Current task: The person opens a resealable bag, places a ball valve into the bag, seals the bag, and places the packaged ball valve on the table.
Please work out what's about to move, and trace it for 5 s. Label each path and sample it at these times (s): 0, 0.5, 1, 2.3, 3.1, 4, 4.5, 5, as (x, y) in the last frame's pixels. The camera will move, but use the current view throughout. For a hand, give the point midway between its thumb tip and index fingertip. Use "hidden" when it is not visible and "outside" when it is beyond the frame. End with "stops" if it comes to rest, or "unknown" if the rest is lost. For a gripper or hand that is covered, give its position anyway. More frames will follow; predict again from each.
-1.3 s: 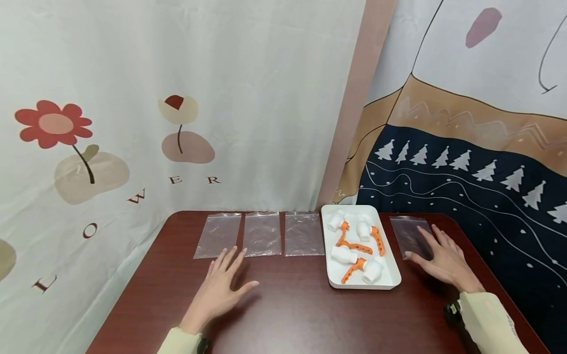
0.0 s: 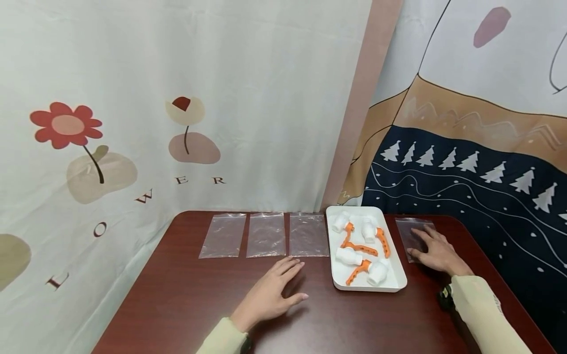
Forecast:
clear resealable plastic bag: (418, 240) (418, 242) (419, 246) (424, 258) stops
left hand: (298, 280) (315, 278) (325, 279) (331, 286) stops
right hand: (405, 241) (404, 246) (404, 252) (407, 263) (427, 240) (425, 247) (426, 247) unknown

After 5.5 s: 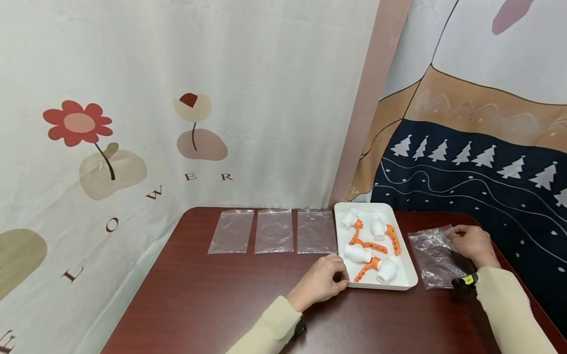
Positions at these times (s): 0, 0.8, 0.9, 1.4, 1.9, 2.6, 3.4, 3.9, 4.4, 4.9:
clear resealable plastic bag: (439, 257) (443, 245) (443, 244) (441, 230) (428, 226) (393, 230) (342, 248) (329, 264) (324, 270) (317, 270)
left hand: (340, 283) (340, 283) (340, 283) (340, 283) (340, 284) (340, 278) (304, 224) (308, 244) (306, 256) (306, 254)
right hand: (444, 234) (446, 217) (446, 215) (442, 202) (430, 200) (395, 206) (347, 226) (323, 242) (318, 247) (325, 236)

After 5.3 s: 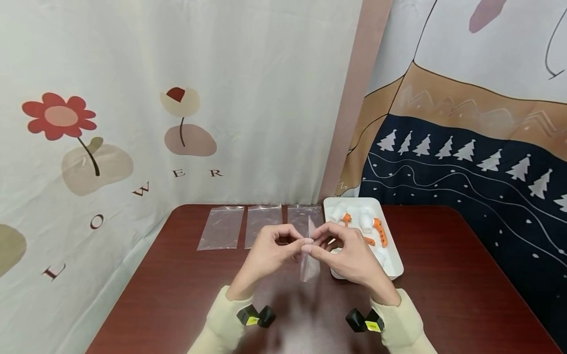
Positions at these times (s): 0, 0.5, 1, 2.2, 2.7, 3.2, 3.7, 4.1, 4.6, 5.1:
clear resealable plastic bag: (307, 260) (307, 263) (309, 258) (307, 255) (307, 253) (307, 248) (297, 243) stops
left hand: (301, 246) (307, 249) (302, 249) (290, 247) (278, 245) (288, 237) (280, 228) stops
right hand: (301, 245) (300, 252) (303, 253) (318, 248) (324, 246) (321, 242) (327, 237) (342, 244) (354, 265) (359, 265)

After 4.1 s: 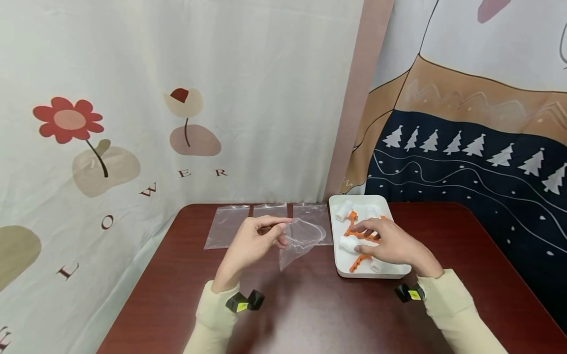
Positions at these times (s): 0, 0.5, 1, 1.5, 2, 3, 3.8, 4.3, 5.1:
clear resealable plastic bag: (299, 241) (298, 240) (299, 241) (300, 241) (301, 241) (303, 247) (304, 248) stops
white ball valve with orange handle: (373, 263) (373, 263) (373, 259) (371, 259) (371, 252) (359, 237) (334, 226) (309, 225) (297, 237)
left hand: (282, 226) (281, 226) (282, 226) (282, 227) (283, 228) (286, 233) (288, 233) (291, 235) (292, 236)
right hand: (347, 242) (360, 263) (365, 263) (365, 264) (364, 257) (359, 239) (349, 227) (337, 228) (312, 245)

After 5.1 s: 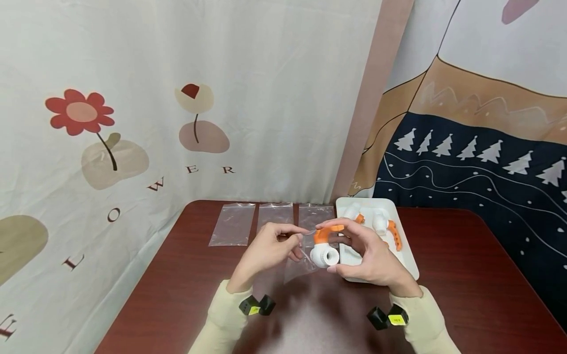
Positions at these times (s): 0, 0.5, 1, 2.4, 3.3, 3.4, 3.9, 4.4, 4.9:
clear resealable plastic bag: (308, 255) (313, 255) (316, 255) (316, 252) (315, 257) (315, 256) (314, 257) (321, 265) (324, 268)
white ball valve with orange handle: (323, 251) (321, 253) (320, 253) (316, 253) (310, 262) (310, 262) (310, 264) (321, 273) (328, 281)
left hand: (298, 238) (301, 237) (303, 238) (303, 233) (299, 232) (299, 233) (298, 234) (301, 237) (308, 245)
right hand: (319, 248) (316, 251) (314, 250) (315, 246) (325, 246) (326, 247) (312, 263) (319, 261) (324, 267)

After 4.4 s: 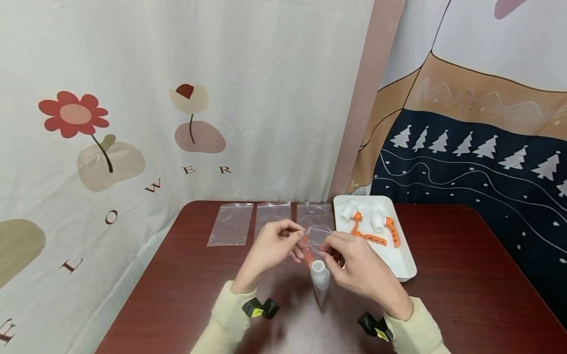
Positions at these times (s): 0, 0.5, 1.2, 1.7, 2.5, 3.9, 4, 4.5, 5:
clear resealable plastic bag: (318, 264) (321, 266) (326, 254) (325, 253) (326, 251) (324, 263) (324, 263) (326, 263) (329, 260)
white ball valve with orange handle: (318, 271) (326, 279) (331, 264) (325, 261) (327, 260) (323, 272) (323, 272) (325, 271) (330, 268)
left hand: (298, 235) (305, 243) (301, 248) (301, 240) (299, 235) (318, 244) stops
right hand: (316, 259) (321, 265) (341, 249) (345, 240) (344, 237) (321, 248) stops

